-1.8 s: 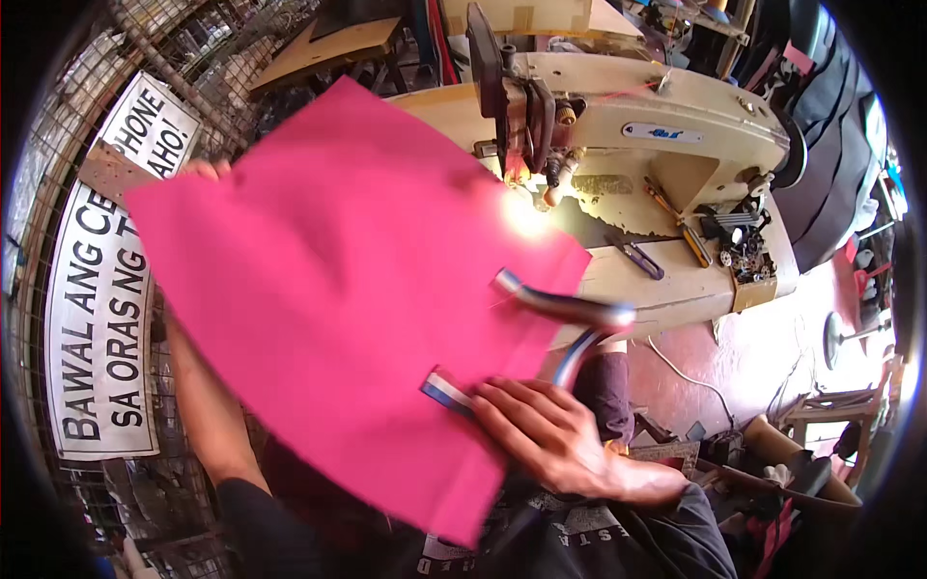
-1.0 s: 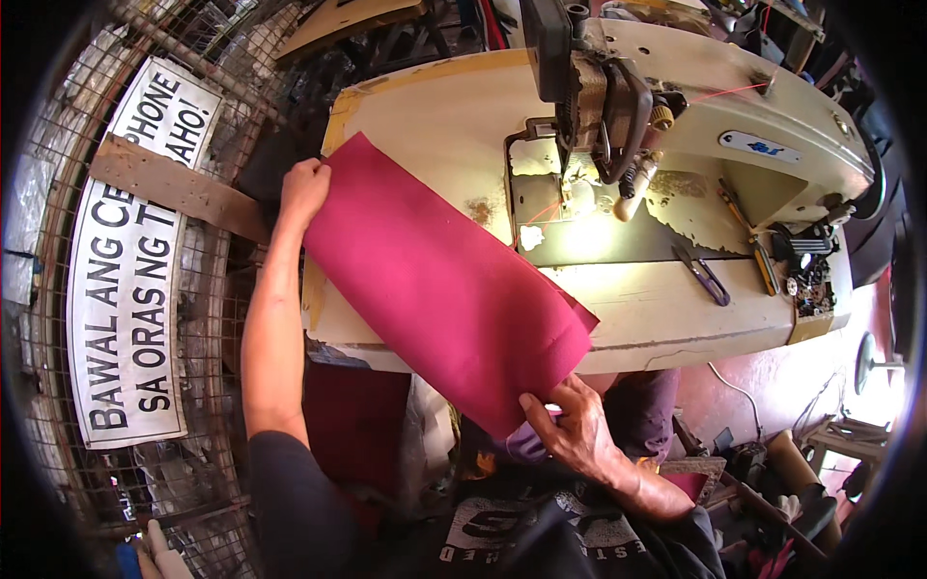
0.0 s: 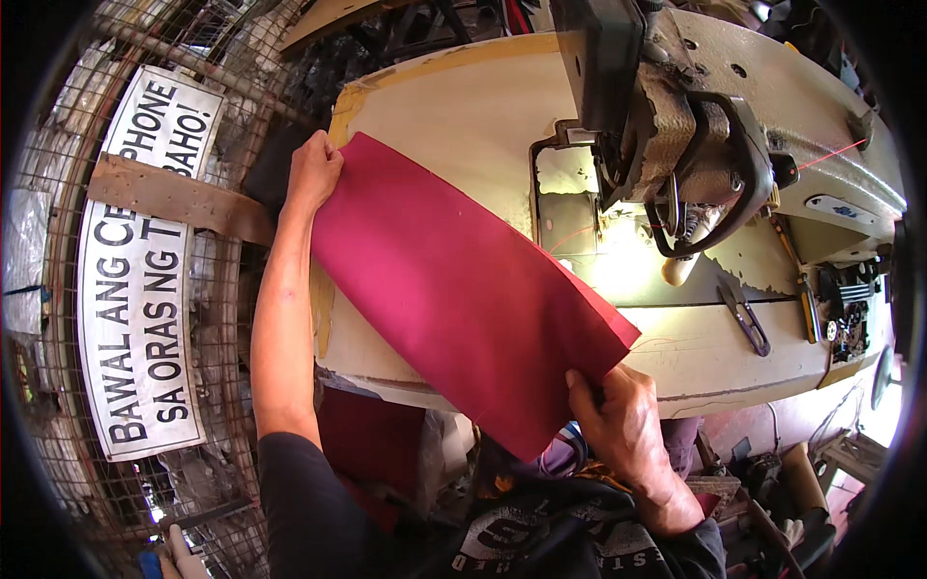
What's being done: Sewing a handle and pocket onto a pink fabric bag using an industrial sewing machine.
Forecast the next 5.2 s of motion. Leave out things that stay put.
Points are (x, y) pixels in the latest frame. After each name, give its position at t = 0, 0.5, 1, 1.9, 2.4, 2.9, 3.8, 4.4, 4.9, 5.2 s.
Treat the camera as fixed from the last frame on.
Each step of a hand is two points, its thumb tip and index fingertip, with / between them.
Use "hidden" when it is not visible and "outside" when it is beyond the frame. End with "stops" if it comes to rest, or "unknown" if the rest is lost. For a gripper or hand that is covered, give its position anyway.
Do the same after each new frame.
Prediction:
pink fabric bag panel with striped handle: (466, 289) (467, 289) (466, 301) (467, 303) (458, 263) (439, 235) (439, 235) (447, 244) (449, 214) (475, 192)
left hand: (337, 151)/(327, 154) (342, 151)/(331, 154) (331, 154)/(339, 144) (329, 153)/(337, 146) (427, 168)/(391, 133) (568, 249)/(570, 220) (571, 203)/(544, 146) (407, 236)/(396, 196) (420, 235)/(405, 192) (444, 196)/(428, 153)
right hand: (574, 377)/(580, 374) (576, 381)/(584, 380) (572, 391)/(608, 339) (572, 392)/(590, 346) (558, 382)/(545, 339) (623, 319)/(625, 304) (616, 328)/(620, 310) (492, 345)/(480, 329) (417, 322)/(400, 263) (433, 304)/(419, 254)

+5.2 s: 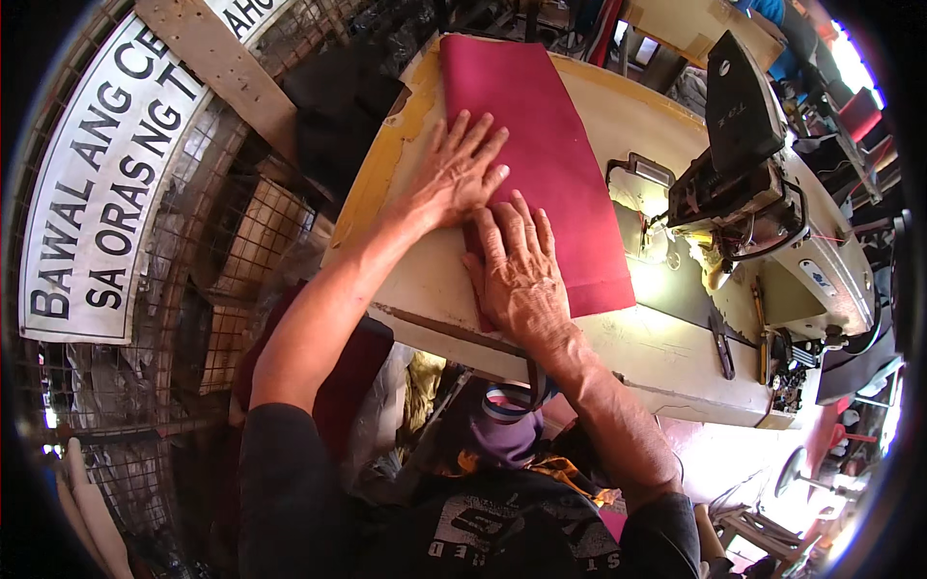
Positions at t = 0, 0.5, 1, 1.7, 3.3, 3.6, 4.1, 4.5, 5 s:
pink fabric bag panel with striped handle: (533, 177) (529, 184) (527, 176) (530, 186) (562, 175) (541, 163) (565, 203) (520, 214) (501, 220)
left hand: (503, 168)/(500, 127) (470, 80)/(451, 52) (461, 180)/(453, 147) (469, 257)/(452, 140) (507, 143)/(482, 133) (485, 175)/(468, 156) (453, 250)/(443, 225) (456, 208)/(437, 170) (546, 215)/(587, 204)
right hand: (473, 258)/(482, 206) (471, 267)/(465, 224) (473, 263)/(465, 207) (476, 335)/(480, 295) (509, 198)/(516, 172) (488, 234)/(487, 190) (507, 323)/(504, 278) (630, 324)/(654, 299) (593, 324)/(606, 305)

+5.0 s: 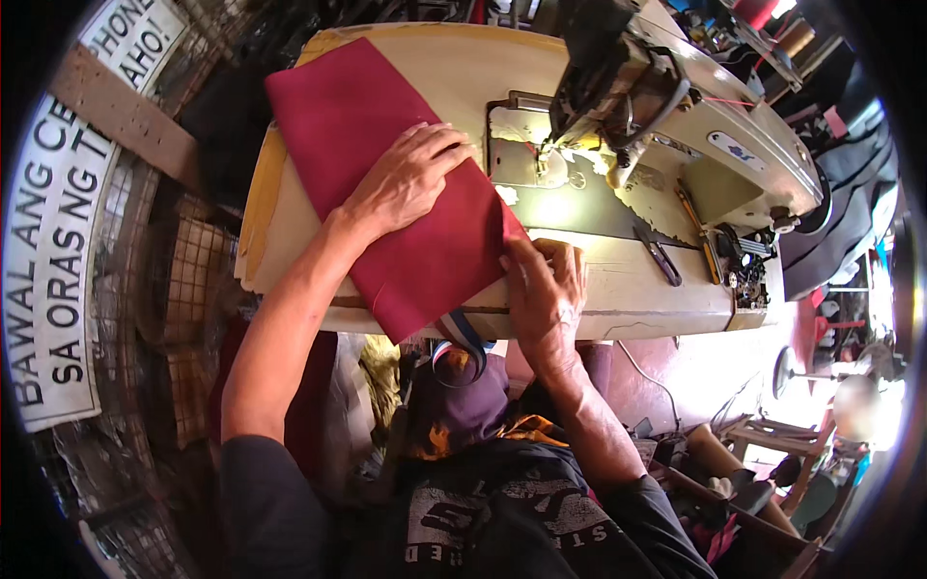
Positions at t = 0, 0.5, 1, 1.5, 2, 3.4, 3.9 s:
pink fabric bag panel with striped handle: (394, 188) (368, 153) (374, 210) (379, 215) (419, 239) (438, 257) (471, 227)
left hand: (437, 172)/(474, 150) (237, 82)/(247, 61) (320, 283)/(345, 223) (375, 188)/(382, 142) (363, 172)/(334, 146) (394, 271)/(387, 209) (442, 188)/(435, 135)
right hand: (509, 264)/(516, 241) (632, 262)/(649, 239) (532, 362)/(533, 346) (483, 358)/(483, 349) unknown

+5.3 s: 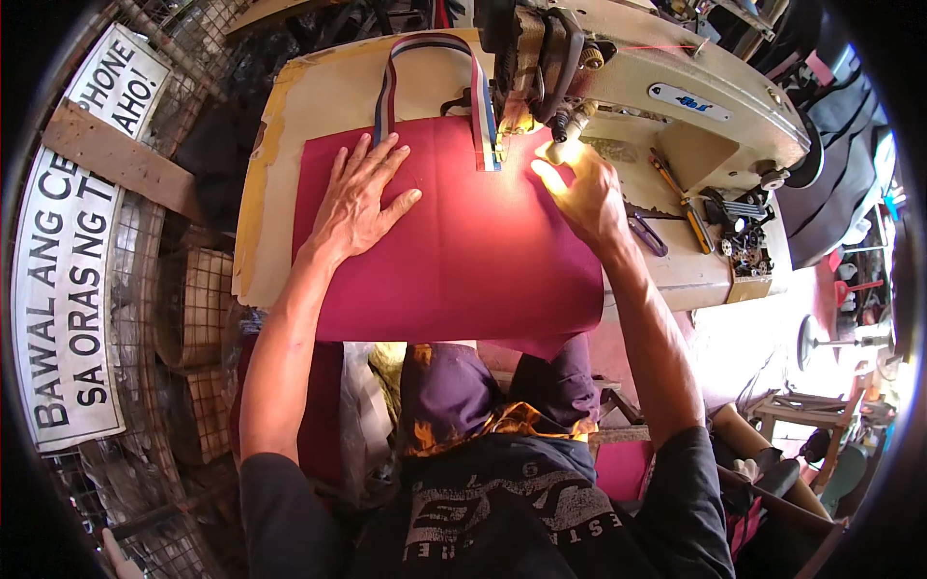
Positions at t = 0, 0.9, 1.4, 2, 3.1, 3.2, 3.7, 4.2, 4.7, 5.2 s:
pink fabric bag panel with striped handle: (446, 234) (453, 236) (440, 238) (444, 236) (444, 237) (447, 232) (453, 238) (410, 219) stops
purple-handled thread snips: (647, 234) (647, 234) (647, 234) (647, 234) (642, 220) (642, 219) (669, 230) (682, 199) (678, 205) (672, 214)
left hand: (416, 195)/(401, 149) (421, 193)/(401, 141) (365, 185)/(361, 139) (366, 191)/(380, 151) (352, 185)/(361, 136) (360, 182)/(366, 139) (412, 184)/(405, 121) (250, 296)/(250, 260) (349, 396)/(352, 378) (403, 371)/(402, 360)
right hand: (533, 168)/(541, 151) (541, 152)/(529, 141) (538, 181)/(517, 167) (532, 180)/(518, 164) (618, 172)/(610, 145) (645, 225)/(643, 200) (669, 237)/(672, 217) (678, 204)/(683, 187) (714, 362)/(721, 346) (635, 464)/(651, 459)

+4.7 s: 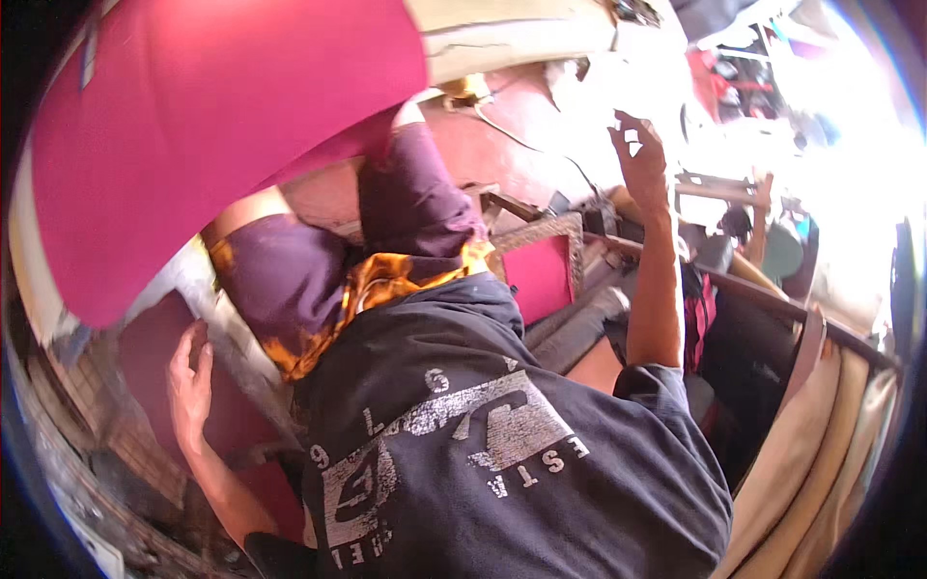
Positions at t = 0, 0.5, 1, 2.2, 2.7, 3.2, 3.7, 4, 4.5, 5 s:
small pink fabric pocket piece: (539, 278) (533, 278) (488, 128) (273, 92) (271, 92) (268, 110) (276, 101) (277, 99) (274, 82) (271, 58)
left hand: (207, 345)/(202, 322) (224, 282)/(218, 269) (286, 261)/(279, 239) (165, 151)/(158, 141) (169, 102)/(154, 107) (169, 105)/(149, 110) (165, 124)/(150, 84) (169, 123)/(162, 86) (179, 97)/(179, 53) (298, 56)/(208, 39)
right hand: (611, 130)/(614, 111) (552, 266)/(568, 255) (599, 105)/(599, 67) (365, 69)/(341, 22) (351, 31)/outside (348, 32)/outside (352, 33)/outside (357, 39)/outside (355, 21)/outside (341, 12)/outside

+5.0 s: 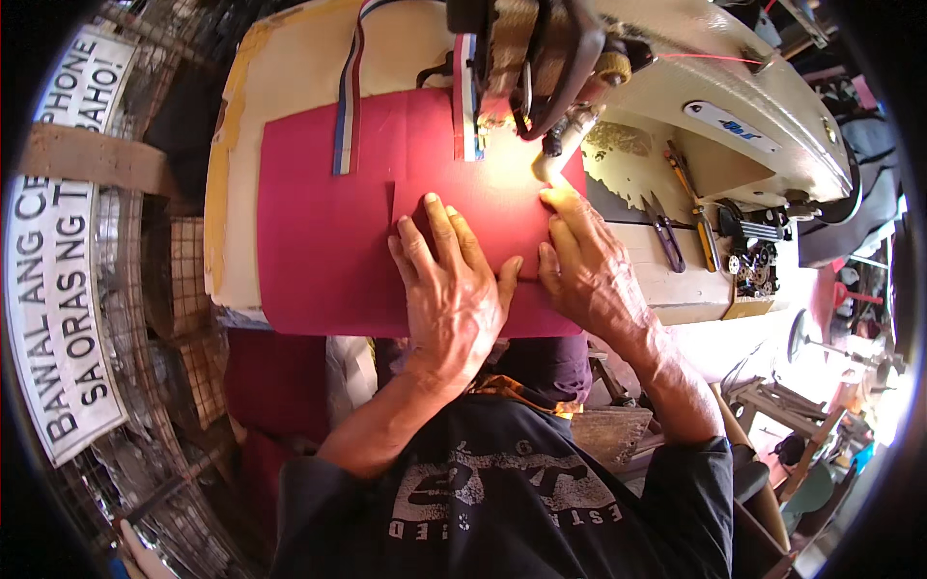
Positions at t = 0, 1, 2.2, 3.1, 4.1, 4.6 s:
small pink fabric pocket piece: (485, 229) (502, 228) (481, 221) (506, 320) (526, 246) (520, 240)
left hand: (508, 260)/(450, 209) (482, 262)/(476, 207) (557, 344)/(528, 256) (439, 349)/(459, 329) (416, 280)/(422, 270) (419, 270)/(420, 259)
right hand: (549, 249)/(555, 218) (533, 254)/(551, 215) (559, 259)/(587, 217) (492, 398)/(478, 358) (472, 307)/(468, 272) (472, 313)/(460, 280)

